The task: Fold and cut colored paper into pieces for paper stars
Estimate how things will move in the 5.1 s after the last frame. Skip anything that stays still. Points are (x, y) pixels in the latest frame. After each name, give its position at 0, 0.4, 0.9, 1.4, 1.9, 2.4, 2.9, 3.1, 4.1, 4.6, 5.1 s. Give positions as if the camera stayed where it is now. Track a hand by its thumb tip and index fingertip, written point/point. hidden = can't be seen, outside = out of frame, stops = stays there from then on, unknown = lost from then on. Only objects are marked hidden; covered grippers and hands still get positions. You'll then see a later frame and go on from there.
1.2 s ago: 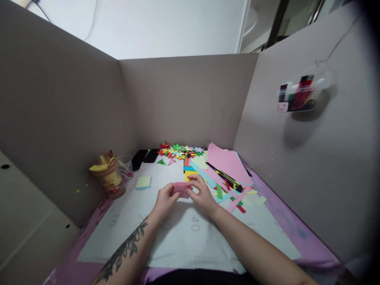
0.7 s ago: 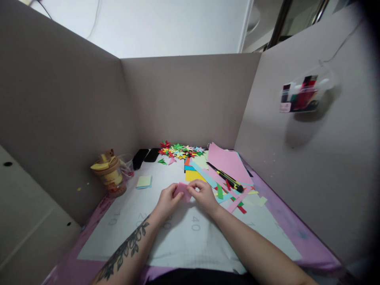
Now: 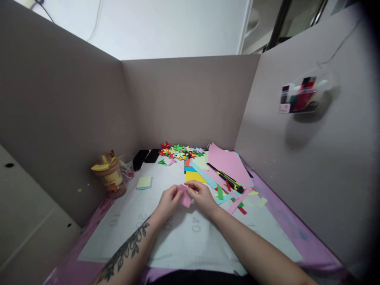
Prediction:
small folded pink paper: (185, 196) (186, 197) (185, 200) (185, 190) (186, 191) (185, 191) (183, 190) (184, 189) (183, 187) (185, 188) (193, 187)
left hand: (182, 191)/(182, 195) (184, 191)/(184, 195) (183, 193)/(185, 197) (182, 192)/(179, 190) (181, 191)/(179, 191) (177, 187)/(177, 192) (175, 188)/(177, 189) (177, 189)/(178, 190) (179, 193)/(181, 192) unknown
right hand: (188, 189)/(185, 185) (187, 189)/(183, 186) (185, 190)/(184, 192) (192, 184)/(191, 186) (192, 184)/(192, 186) (192, 185)/(192, 187) (190, 184)/(191, 186) (191, 183)/(192, 185) (189, 181)/(191, 184) (190, 179)/(193, 184) (197, 179)/(198, 183)

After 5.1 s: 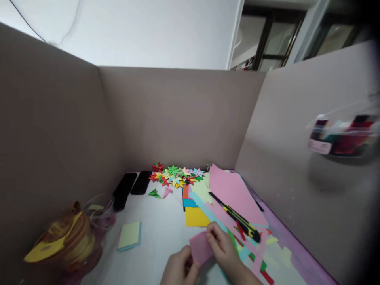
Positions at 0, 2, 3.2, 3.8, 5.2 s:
small folded pink paper: (201, 248) (189, 250) (182, 267) (189, 266) (189, 257)
left hand: (201, 260)/(201, 264) (182, 255)/(186, 256) (174, 264)/(173, 265) (186, 272)/(182, 276) (188, 278)/(184, 269)
right hand: (206, 233)/(207, 238) (193, 252)/(199, 253) (191, 271)/(198, 277) (198, 256)/(202, 262) (190, 275)/(185, 265)

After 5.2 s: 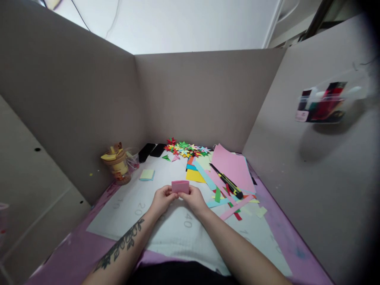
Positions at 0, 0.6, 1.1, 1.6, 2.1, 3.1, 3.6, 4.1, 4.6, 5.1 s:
small folded pink paper: (180, 187) (180, 190) (178, 191) (176, 187) (171, 183) (163, 181) (165, 184) (170, 192) stops
black and yellow utility knife: (229, 184) (229, 184) (229, 184) (225, 178) (203, 170) (192, 179) (191, 183) (187, 194) stops
left hand: (178, 195)/(177, 192) (175, 191)/(174, 192) (175, 190)/(175, 190) (169, 188)/(171, 185) (164, 184)/(165, 182) (157, 183)/(159, 180) (160, 182)/(163, 178) (167, 188)/(173, 189) (170, 190)/(172, 190) (170, 191)/(172, 189)
right hand: (179, 194)/(178, 190) (187, 185)/(188, 189) (186, 184)/(185, 187) (224, 181)/(228, 175) (208, 179)/(207, 170) (201, 184)/(196, 177) (199, 186)/(193, 180) (194, 196)/(188, 190) (187, 200)/(182, 193) (195, 200)/(194, 195)

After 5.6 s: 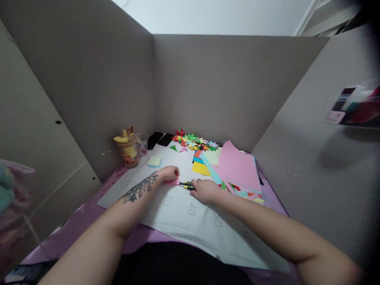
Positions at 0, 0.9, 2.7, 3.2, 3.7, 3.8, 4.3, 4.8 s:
black and yellow utility knife: (188, 185) (189, 191) (184, 193) (182, 193) (179, 198) (183, 201) (220, 176) (221, 175)
right hand: (191, 192)/(194, 185) (193, 198)/(197, 192) (189, 202)/(192, 196) (186, 200)/(190, 194) (187, 206)/(189, 198) (191, 208)/(192, 200) (223, 176)/(212, 182) (222, 172)/(210, 175)

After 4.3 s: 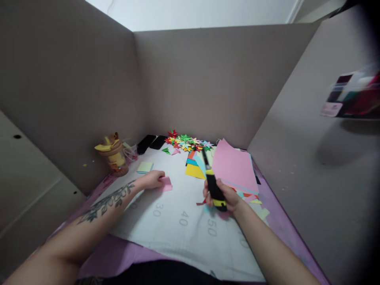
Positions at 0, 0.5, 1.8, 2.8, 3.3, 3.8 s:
black and yellow utility knife: (212, 181) (214, 179) (194, 196) (196, 193) (196, 193) (196, 196)
left hand: (161, 183)/(162, 182) (167, 193)/(165, 194) (167, 195)/(167, 185) (165, 194)/(165, 186) (164, 195)/(165, 185) (166, 198)/(166, 187)
right hand: (215, 181)/(204, 188) (214, 176)/(203, 180) (202, 201)/(201, 196) (203, 199)/(201, 193) (203, 199)/(201, 193) (203, 201)/(202, 196)

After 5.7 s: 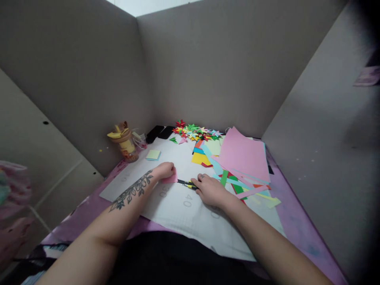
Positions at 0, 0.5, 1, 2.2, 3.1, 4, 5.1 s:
small folded pink paper: (171, 178) (172, 178) (171, 178) (172, 178) (172, 178) (171, 177) (193, 172)
black and yellow utility knife: (189, 185) (188, 184) (185, 186) (182, 189) (179, 194) (252, 173) (251, 171)
left hand: (172, 173)/(173, 173) (173, 173)/(173, 173) (173, 173)/(173, 173) (173, 173)/(173, 173) (173, 173)/(173, 173) (168, 180)/(170, 171) (198, 177)/(192, 172)
right hand: (197, 190)/(193, 182) (194, 189)/(190, 183) (191, 191)/(189, 184) (188, 193)/(186, 188) (186, 198)/(182, 191) (230, 166)/(230, 158) (202, 178)/(201, 181)

